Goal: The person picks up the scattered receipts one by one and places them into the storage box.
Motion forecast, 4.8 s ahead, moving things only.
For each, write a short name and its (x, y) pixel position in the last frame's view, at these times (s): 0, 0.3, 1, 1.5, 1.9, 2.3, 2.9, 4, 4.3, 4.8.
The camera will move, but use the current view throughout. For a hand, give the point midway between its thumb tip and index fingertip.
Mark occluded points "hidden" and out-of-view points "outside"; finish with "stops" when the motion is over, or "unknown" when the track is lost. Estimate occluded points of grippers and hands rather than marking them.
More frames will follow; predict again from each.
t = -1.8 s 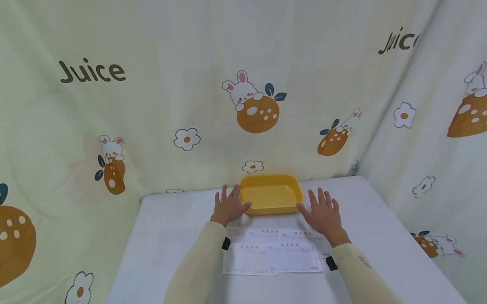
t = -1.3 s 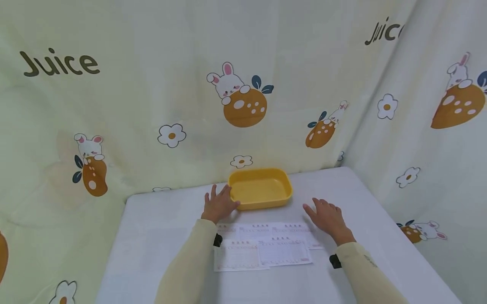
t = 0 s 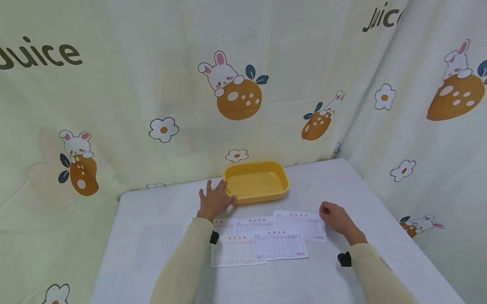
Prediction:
white paper receipt: (300, 225) (312, 215) (305, 173) (280, 163) (261, 167) (249, 181) (251, 188) stops
right hand: (326, 213) (341, 204) (336, 168) (310, 154) (287, 155) (273, 166) (272, 170) (302, 192) (304, 210) (304, 225)

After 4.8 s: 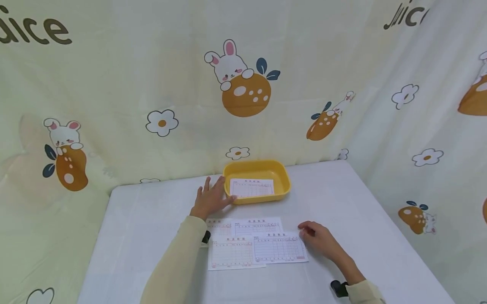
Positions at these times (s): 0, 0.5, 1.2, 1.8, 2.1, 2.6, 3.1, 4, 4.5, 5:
white paper receipt: (279, 247) (280, 250) (294, 253) (311, 238) (315, 227) (313, 207) (302, 191) (271, 177) (251, 181) (251, 186)
right hand: (306, 229) (307, 234) (321, 236) (339, 225) (345, 215) (343, 196) (332, 180) (299, 165) (277, 170) (274, 174)

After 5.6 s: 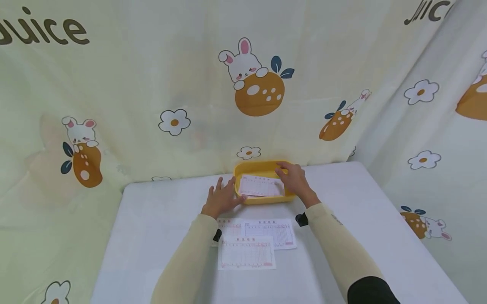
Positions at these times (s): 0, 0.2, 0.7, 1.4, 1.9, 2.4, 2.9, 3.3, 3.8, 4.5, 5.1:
white paper receipt: (247, 253) (247, 253) (247, 253) (247, 253) (247, 253) (247, 253) (247, 250) (248, 250) (256, 246) (278, 237) (294, 207)
right hand: (283, 167) (288, 166) (300, 173) (307, 194) (287, 218) (275, 231) (275, 234) (278, 235) (286, 233) (311, 225) (327, 200)

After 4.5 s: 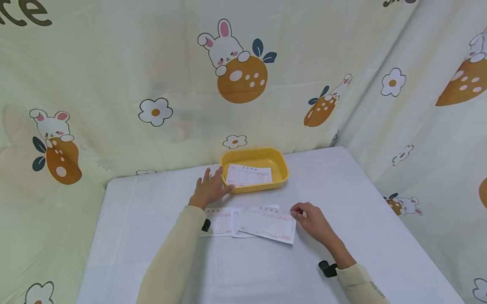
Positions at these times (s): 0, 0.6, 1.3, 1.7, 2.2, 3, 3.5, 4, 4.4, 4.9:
white paper receipt: (267, 225) (281, 195) (271, 162) (262, 152) (251, 164) (245, 174) stops
right hand: (298, 211) (313, 186) (304, 152) (291, 141) (277, 152) (269, 157) (270, 156) (279, 158) (293, 166) (294, 185)

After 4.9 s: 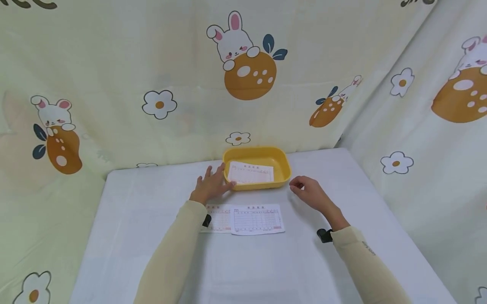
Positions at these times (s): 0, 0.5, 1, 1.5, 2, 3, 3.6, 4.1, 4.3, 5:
white paper receipt: (257, 220) (257, 220) (257, 217) (259, 216) (264, 212) (274, 182) (266, 153) (255, 159) (253, 164) (249, 172)
right hand: (296, 185) (284, 200) (284, 203) (287, 203) (293, 199) (307, 172) (299, 144) (283, 148) (279, 153) (277, 156)

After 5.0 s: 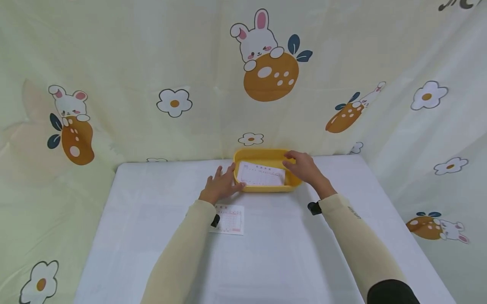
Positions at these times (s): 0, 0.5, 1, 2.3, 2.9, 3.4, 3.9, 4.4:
white paper receipt: (228, 220) (228, 220) (228, 220) (228, 220) (228, 218) (230, 218) (238, 217) (252, 216)
right hand: (290, 160) (289, 160) (279, 173) (248, 204) (250, 205) (253, 206) (266, 205) (285, 205)

